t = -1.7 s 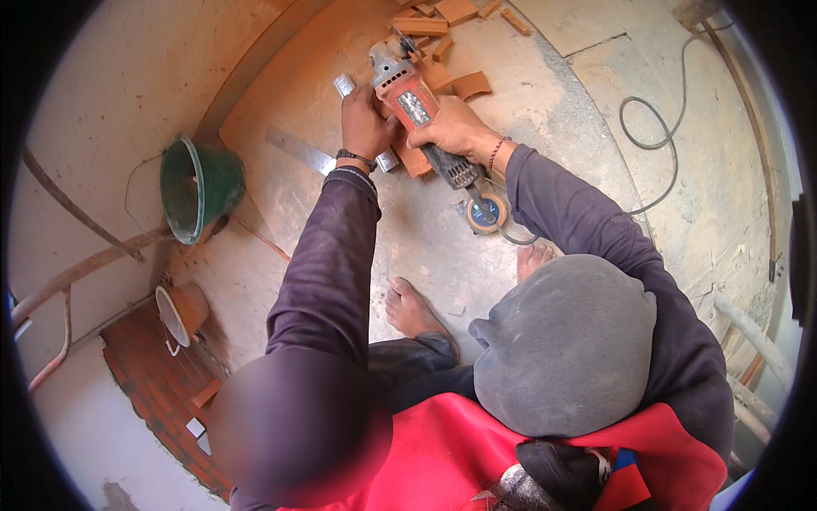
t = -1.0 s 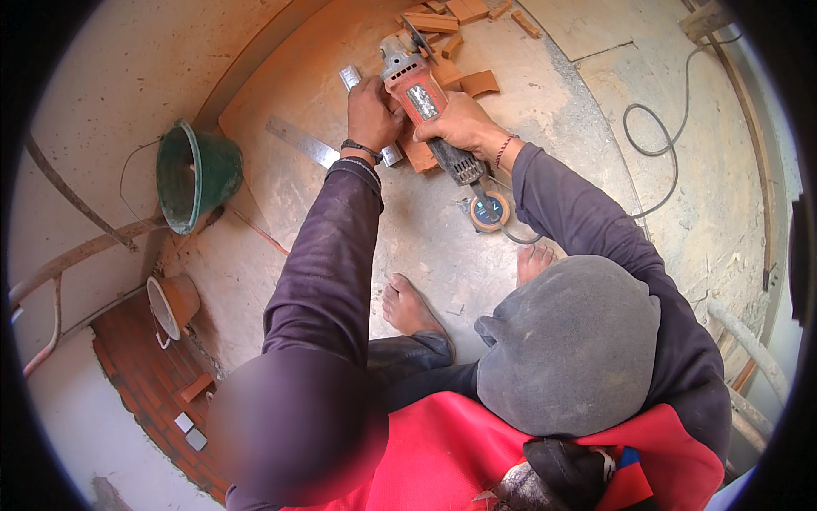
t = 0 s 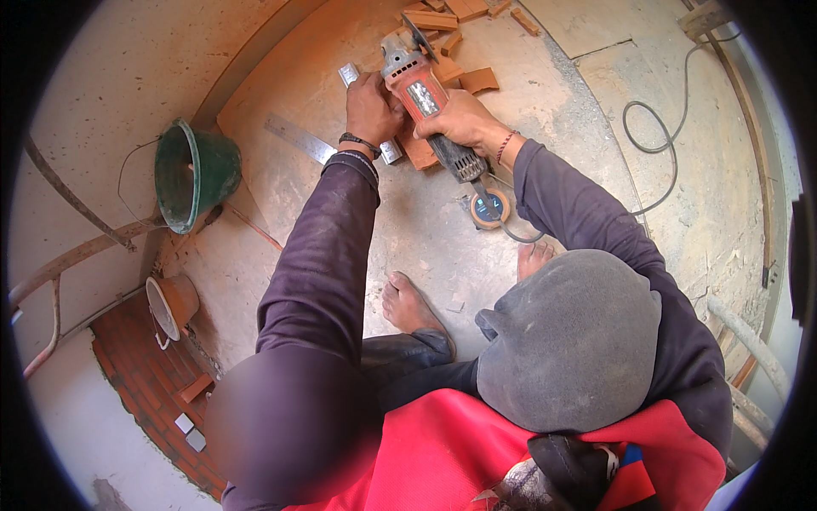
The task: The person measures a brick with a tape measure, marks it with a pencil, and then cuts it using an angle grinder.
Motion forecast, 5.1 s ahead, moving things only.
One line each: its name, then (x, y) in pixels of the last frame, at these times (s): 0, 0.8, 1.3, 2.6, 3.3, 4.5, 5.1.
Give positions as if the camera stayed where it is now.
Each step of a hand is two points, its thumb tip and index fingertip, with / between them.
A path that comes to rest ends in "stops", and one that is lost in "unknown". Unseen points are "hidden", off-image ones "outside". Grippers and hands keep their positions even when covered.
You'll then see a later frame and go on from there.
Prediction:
red angle grinder: (424, 101) (425, 103) (428, 108) (441, 124) (430, 109) stops
right hand: (420, 133)/(428, 120) (418, 137)/(428, 126) (421, 141)/(431, 132) (435, 162)/(444, 150) (425, 145)/(436, 135) stops

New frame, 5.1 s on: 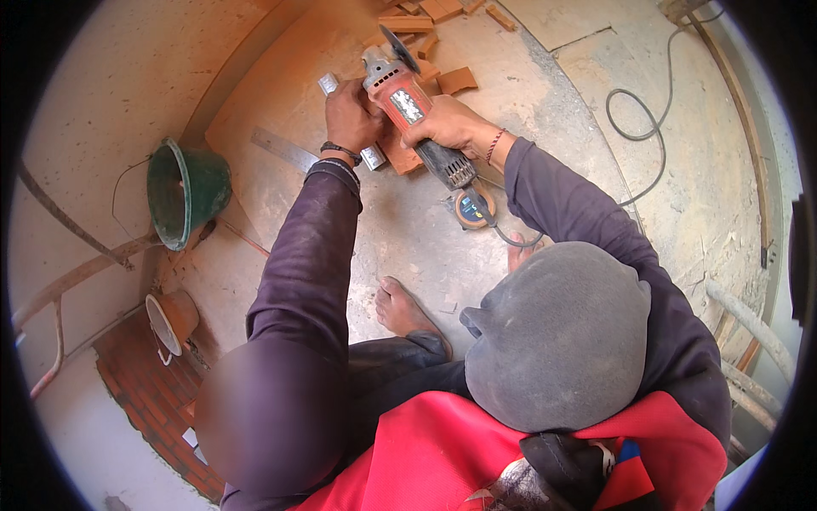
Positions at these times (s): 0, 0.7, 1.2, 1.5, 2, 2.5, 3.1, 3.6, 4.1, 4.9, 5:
red angle grinder: (407, 107) (410, 111) (417, 117) (411, 115) (416, 121) (415, 122) (418, 125) (415, 122) (407, 110) (414, 122) (417, 124)
right hand: (408, 144)/(415, 135) (409, 147)/(419, 141) (417, 154)/(422, 139) (411, 152)/(422, 145) (418, 159)/(424, 146) (419, 160)/(426, 148) (416, 162)/(428, 152) (415, 161)/(427, 149) (406, 146)/(418, 140) (413, 158)/(421, 147) (414, 162)/(423, 150)

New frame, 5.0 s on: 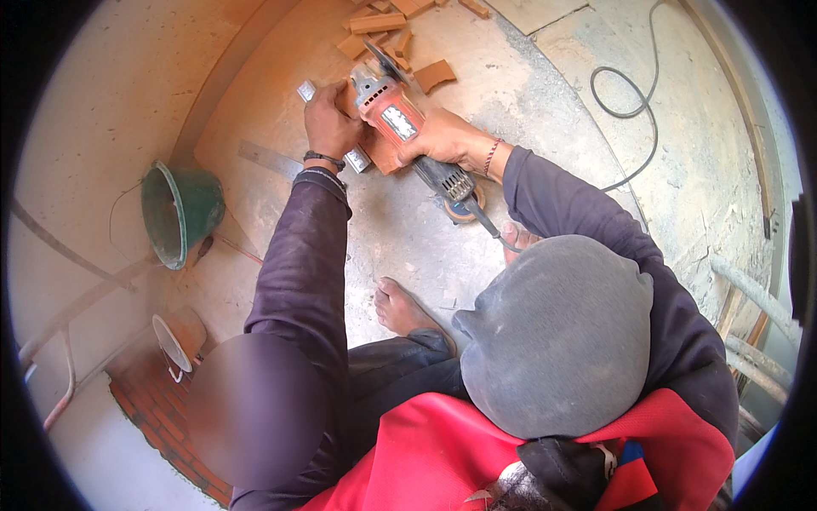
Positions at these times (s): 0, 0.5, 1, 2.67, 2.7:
red angle grinder: (398, 123) (431, 83) (485, 75) hidden hidden
orange brick piece: (351, 102) (357, 89) (357, 89) (243, 378) (247, 348)
left hand: (360, 105)/(345, 83) (416, 101)/(392, 73) (422, 102)/(390, 82) (312, 416)/(193, 303) (312, 399)/(211, 265)
right hand: (398, 161)/(407, 148) (432, 124)/(429, 114) (479, 107)/(488, 87) (412, 64)/(387, 34) (398, 88)/(365, 63)

